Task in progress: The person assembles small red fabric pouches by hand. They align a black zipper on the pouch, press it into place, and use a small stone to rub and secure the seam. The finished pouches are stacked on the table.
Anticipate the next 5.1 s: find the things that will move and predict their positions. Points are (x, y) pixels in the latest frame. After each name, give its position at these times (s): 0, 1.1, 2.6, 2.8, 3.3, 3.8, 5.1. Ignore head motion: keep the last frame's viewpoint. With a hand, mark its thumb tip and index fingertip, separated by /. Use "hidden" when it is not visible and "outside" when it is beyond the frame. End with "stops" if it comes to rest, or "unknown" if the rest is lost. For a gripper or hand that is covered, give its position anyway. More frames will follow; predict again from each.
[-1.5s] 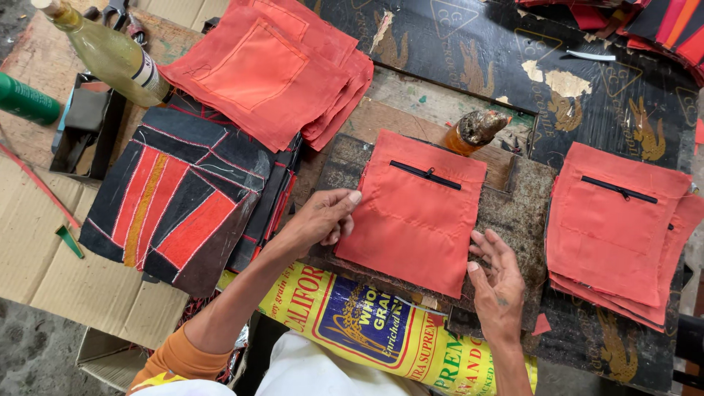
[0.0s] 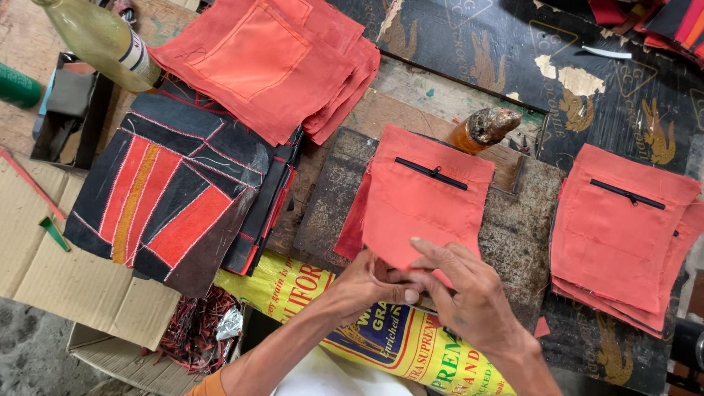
left hand: (418, 295)/(423, 262) (396, 267)/(395, 292) (361, 249)/(363, 256) (371, 216)/(357, 213) (383, 172)/(370, 184) (375, 172)/(369, 182) (363, 215)/(355, 217)
right hand: (422, 276)/(418, 241) (445, 169)/(445, 155) (388, 276)/(429, 198) (384, 288)/(428, 198) (395, 192)/(402, 160) (389, 192)/(398, 156) (376, 228)/(406, 187)

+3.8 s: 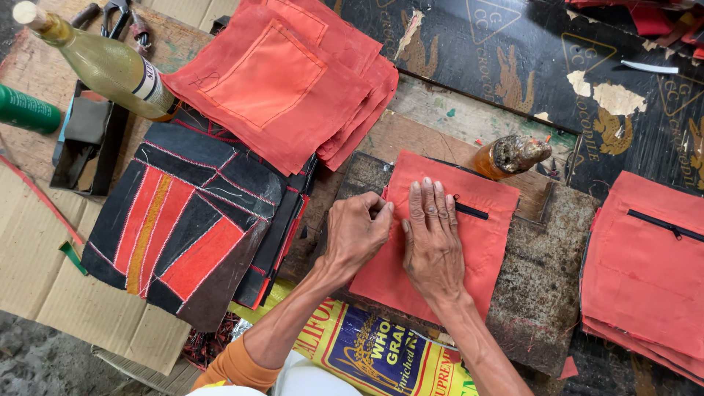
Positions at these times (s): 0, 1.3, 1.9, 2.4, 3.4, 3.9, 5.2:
left hand: (391, 203)/(385, 211) (378, 247)/(369, 248) (384, 218)/(376, 229) (371, 264)/(362, 277) (358, 278)/(351, 294) (356, 276)/(347, 297) (333, 303)/(317, 314)
right hand: (406, 223)/(416, 186) (391, 262)/(423, 219) (402, 236)/(413, 202) (390, 234)/(397, 194) (378, 243)/(385, 200) (366, 242)/(381, 200) (335, 276)/(362, 224)

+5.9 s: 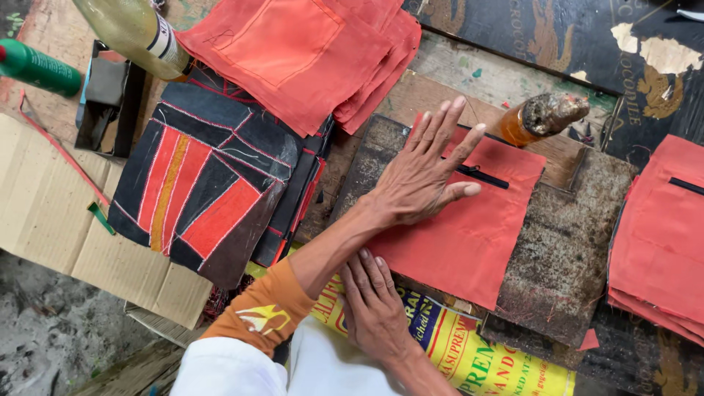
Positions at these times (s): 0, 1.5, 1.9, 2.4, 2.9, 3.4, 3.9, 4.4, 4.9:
red fabric pouch with black zipper: (453, 216) (426, 189) (427, 191) (427, 191) (425, 190) (427, 191) (427, 191) (430, 198) (430, 198)
left hand: (479, 192)/(482, 125) (448, 221)/(469, 185) (451, 223)/(469, 185) (448, 261)/(470, 218) (482, 239)/(499, 194) (475, 252)/(497, 209) (469, 298)/(480, 242) (403, 280)/(374, 209) (588, 162)/(591, 30)
right hand: (349, 297)/(350, 266) (451, 273)/(497, 235) (454, 282)/(497, 251) (455, 281)/(495, 250) (456, 282)/(492, 254) (459, 285)/(496, 255) (489, 247)/(539, 211) (455, 280)/(514, 213) (455, 281)/(521, 214)

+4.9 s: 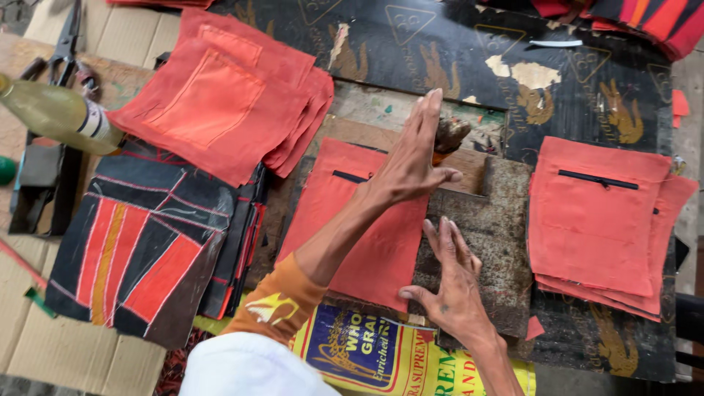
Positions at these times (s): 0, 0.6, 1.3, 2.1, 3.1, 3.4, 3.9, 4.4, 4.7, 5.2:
red fabric pouch with black zipper: (359, 222) (359, 222) (369, 207) (368, 208) (378, 209) (397, 216) (419, 237) (411, 240) (410, 240) (409, 226)
small amber bottle with crusted top: (447, 140) (407, 230) (421, 248) (368, 290) (304, 243) (408, 277) (354, 295) (357, 239) (335, 219) (345, 300)
left hand: (474, 169)/(442, 70) (425, 251)/(412, 197) (439, 260)/(438, 225) (387, 285)/(384, 247) (330, 250)/(312, 225) (414, 290)/(408, 251) (370, 307)/(356, 274) (371, 256)/(357, 224) (356, 236)/(339, 205) (369, 295)/(362, 257)
right hand: (400, 295)/(440, 222) (435, 183)/(460, 145) (427, 164)/(446, 132) (427, 166)/(445, 141) (429, 179)/(452, 142) (449, 190)/(468, 149) (453, 218)/(470, 157) (390, 234)/(392, 201) (387, 194)/(400, 156) (386, 160)/(395, 129)

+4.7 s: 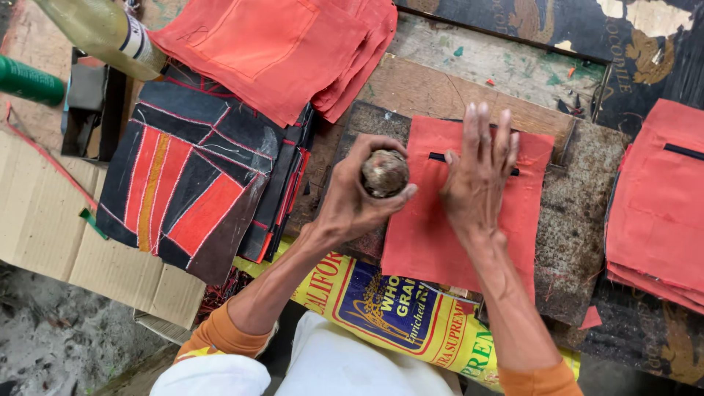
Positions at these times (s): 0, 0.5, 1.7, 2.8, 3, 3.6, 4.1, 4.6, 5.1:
red fabric pouch with black zipper: (468, 207) (469, 191) (462, 218) (461, 221) (462, 223) (458, 222) (442, 226) (453, 226) (450, 227)
small amber bottle with crusted top: (384, 175) (388, 256) (394, 237) (417, 119) (476, 131) (517, 135) (588, 165) (476, 131) (432, 76)
left hand: (409, 196)/(395, 158) (418, 261)/(416, 219) (414, 251)/(413, 211) (442, 152)/(444, 113) (471, 164)/(478, 119) (513, 180)/(538, 136) (561, 199)/(597, 167) (475, 166)/(485, 119) (446, 94)/(454, 50)
right hand: (446, 152)/(471, 107) (451, 113)/(469, 73) (439, 191)/(452, 152) (462, 204)/(508, 169) (463, 199)/(509, 164) (471, 218)/(518, 198) (473, 225)/(502, 232) (482, 219)/(499, 201) (478, 218)/(496, 200)

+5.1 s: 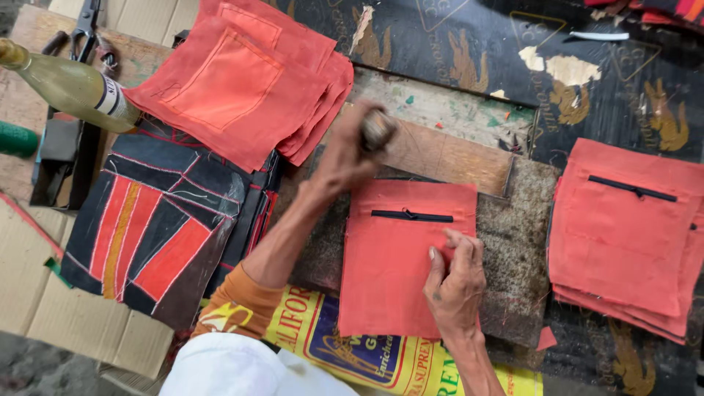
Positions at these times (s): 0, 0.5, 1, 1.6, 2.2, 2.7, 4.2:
red fabric pouch with black zipper: (409, 259) (410, 263) (411, 264) (410, 265) (410, 266) (404, 282) (401, 262)
small amber bottle with crusted top: (373, 131) (364, 84) (364, 84) (434, 73) (451, 102) (447, 108) (447, 108)
left hand: (394, 141)/(397, 104) (383, 122)/(321, 54) (387, 199)/(385, 163) (386, 196)/(380, 170) (388, 199)/(381, 169) (375, 241)/(373, 218) (359, 174)/(346, 148)
right hand: (434, 249)/(448, 231) (415, 198)/(418, 173) (424, 196)/(428, 185) (414, 88)/(467, 47) (423, 118)/(473, 71) (438, 246)/(443, 236) (482, 276)/(511, 248)

